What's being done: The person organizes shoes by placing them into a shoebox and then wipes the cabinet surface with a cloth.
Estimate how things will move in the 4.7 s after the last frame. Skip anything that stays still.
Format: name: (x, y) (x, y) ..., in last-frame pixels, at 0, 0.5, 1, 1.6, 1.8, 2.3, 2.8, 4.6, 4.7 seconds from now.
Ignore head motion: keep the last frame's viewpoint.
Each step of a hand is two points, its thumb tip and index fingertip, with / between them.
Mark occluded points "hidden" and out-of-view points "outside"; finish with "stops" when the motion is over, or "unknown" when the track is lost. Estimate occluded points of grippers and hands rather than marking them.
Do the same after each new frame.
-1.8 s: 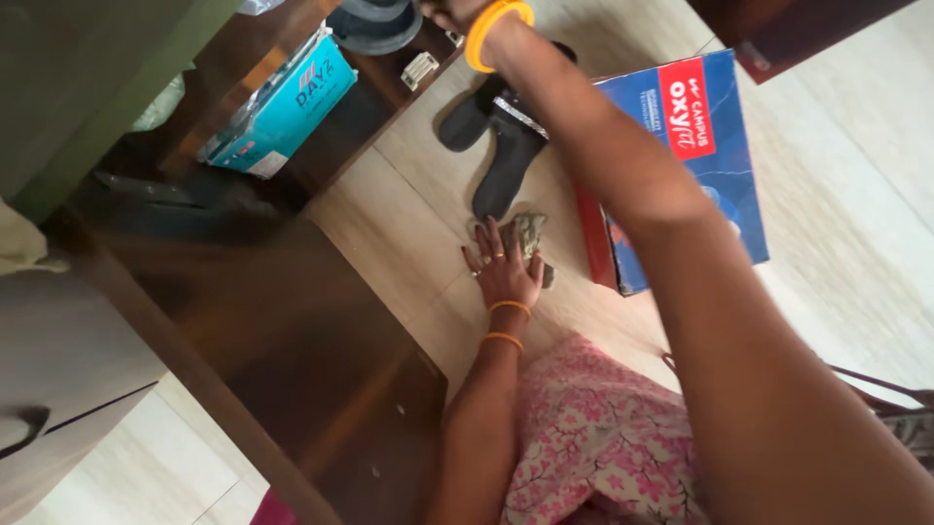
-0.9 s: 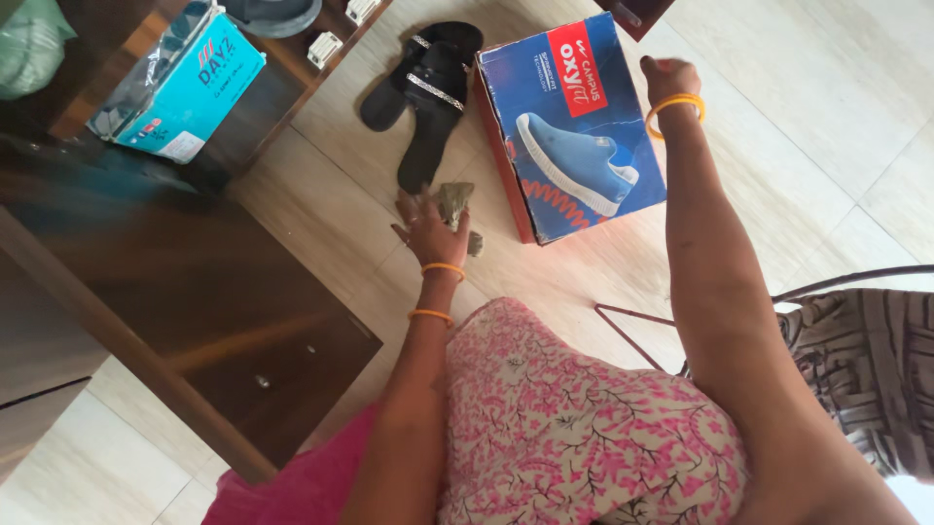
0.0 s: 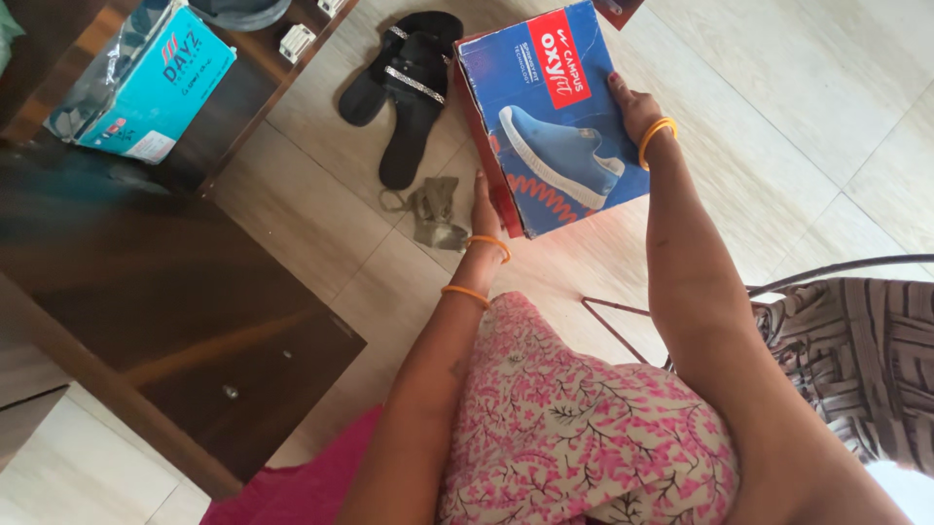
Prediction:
blue and red Campus shoebox: (552, 117) (554, 121) (553, 119) (555, 130) (547, 122) (496, 36) outside outside outside
left hand: (480, 177)/(502, 175) (529, 185)/(521, 179) (539, 200)/(504, 161) (526, 215)/(490, 166) (516, 211)/(478, 166) (467, 159)/(429, 100) (419, 9)/outside (483, 194)/(462, 147) (484, 196)/(463, 147)
right hand: (615, 74)/(613, 100) (616, 74)/(614, 101) (613, 75)/(615, 102) (604, 85)/(620, 102) (603, 75)/(616, 90) (619, 7)/(598, 12) outside (441, 0)/outside outside

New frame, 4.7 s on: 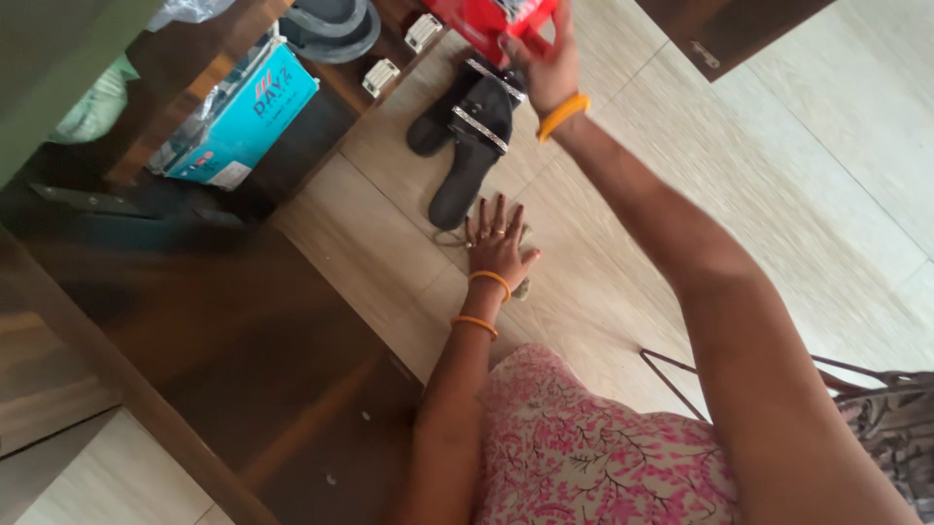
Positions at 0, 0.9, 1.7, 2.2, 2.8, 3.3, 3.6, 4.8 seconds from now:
blue and red Campus shoebox: (496, 17) (447, 15) hidden hidden hidden hidden hidden hidden
black sandal with glitter strap: (471, 155) (471, 155) (471, 155) (473, 163) (498, 180) (514, 196) stops
black sandal with glitter strap: (441, 117) (441, 117) (441, 117) (441, 117) (441, 117) (441, 117) (489, 97) (562, 166)
left hand: (537, 252)/(519, 203) (537, 250)/(518, 201) (523, 261)/(511, 213) (524, 269)/(508, 214) (526, 270)/(511, 215) (527, 271)/(511, 217) (525, 273)/(509, 219) (521, 280)/(507, 224)
right hand: (504, 44)/outside (466, 33)/(479, 16) (528, 180)/(531, 172) (502, 152)/(494, 149) (526, 188)/(526, 176) (520, 139)/(514, 124) (501, 103)/(512, 70) (579, 134)/(584, 114)

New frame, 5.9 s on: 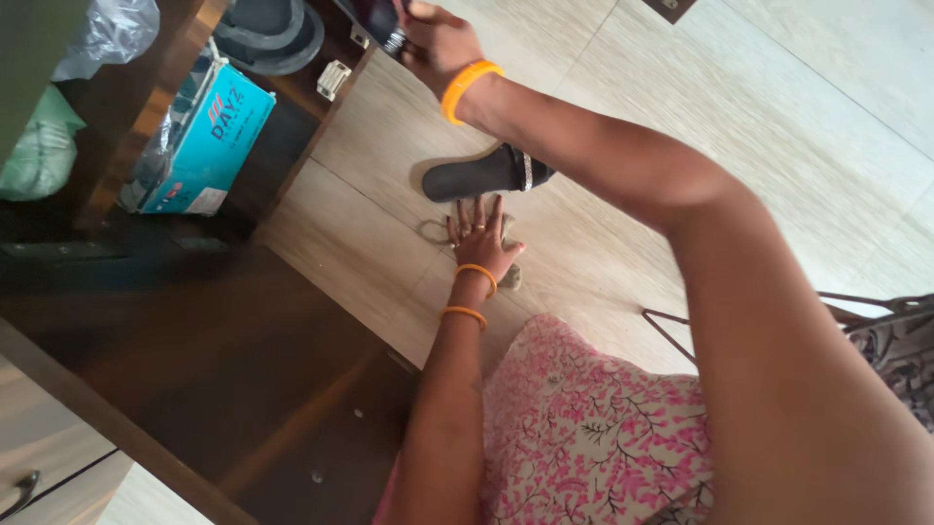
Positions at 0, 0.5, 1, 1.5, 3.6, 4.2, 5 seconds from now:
small beige wiping cloth: (509, 268) (509, 268) (509, 268) (509, 268) (509, 268) (509, 268) (490, 242)
left hand: (522, 248)/(499, 196) (523, 249)/(499, 196) (529, 251)/(504, 200) (528, 249)/(503, 196) (525, 245)/(499, 194) (525, 243)/(499, 190) (516, 272)/(489, 205)

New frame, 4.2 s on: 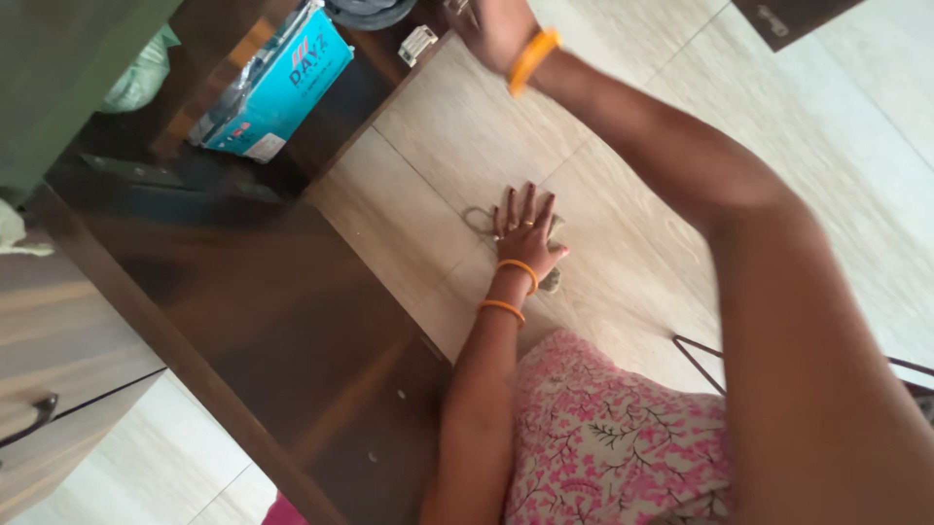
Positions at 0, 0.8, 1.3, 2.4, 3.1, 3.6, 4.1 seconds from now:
small beige wiping cloth: (550, 271) (536, 241) (511, 235) (546, 164) (552, 138) outside outside
left hand: (566, 251)/(551, 193) (553, 279)/(538, 206) (528, 248)/(526, 231) (641, 294)/(558, 202) outside outside outside
right hand: (454, 25)/(451, 3) (567, 204)/(555, 182) (556, 214)/(541, 190) (525, 168)/(512, 154) (528, 134)/(517, 118) outside outside

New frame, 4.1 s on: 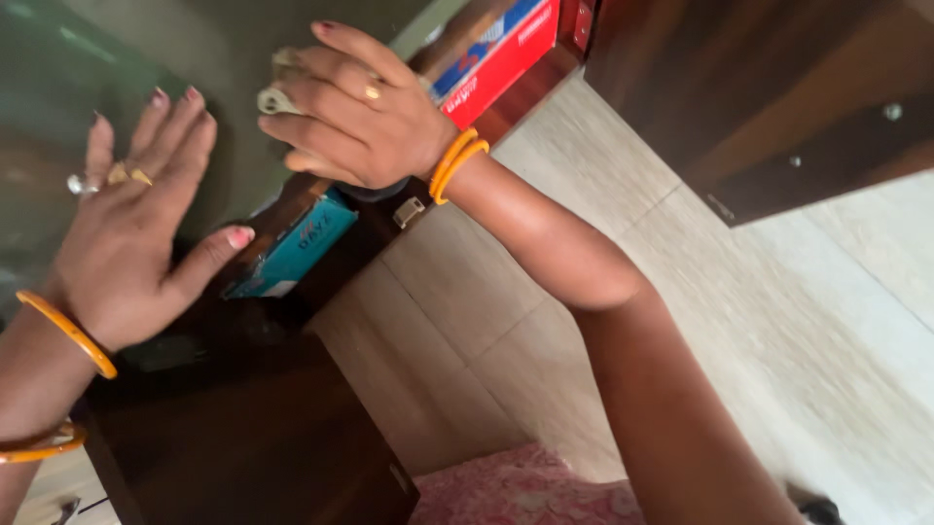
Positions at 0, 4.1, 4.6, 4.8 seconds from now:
small beige wiping cloth: (283, 88) hidden (344, 483) (277, 444)
wooden cabinet door with metal handle: (248, 430) (350, 433) (354, 448) (321, 425)
wooden cabinet door with metal handle: (766, 95) hidden (560, 297) (560, 297)
left hand: (239, 231)/(197, 115) (396, 488)/(383, 431) (340, 428)/(239, 388) (180, 472)/outside

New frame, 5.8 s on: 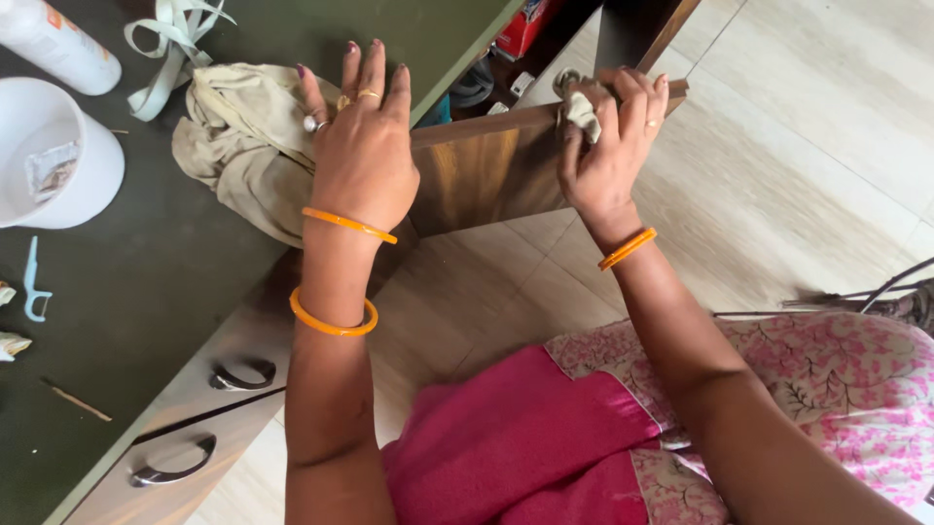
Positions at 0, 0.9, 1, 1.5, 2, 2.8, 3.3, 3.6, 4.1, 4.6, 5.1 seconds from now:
small beige wiping cloth: (579, 111) (450, 142) (467, 106) (550, 85) (572, 83) (595, 108) (576, 151) (577, 110) (577, 87) (582, 88) (591, 100)
wooden cabinet door with metal handle: (518, 163) (540, 129) (528, 128) (512, 132) (526, 144) (517, 136) (514, 140) (519, 135) (521, 131) (521, 129) (518, 124)
left hand: (393, 138)/(396, 69) (412, 124)/(409, 32) (446, 111)/(441, 31) (483, 105)/(486, 38) (522, 95)/(518, 57) (526, 94)/(528, 53) (522, 92)/(528, 49) (526, 89)/(531, 46) stops
right hand: (566, 122)/(583, 89) (456, 151)/(457, 121) (405, 165)/(420, 121) (545, 106)/(560, 59) (582, 98)/(584, 60) (589, 123)/(587, 110) (577, 151)/(570, 145) (571, 127)/(569, 114) (566, 126)/(583, 95) (583, 126)/(589, 88) (596, 120)/(597, 97)

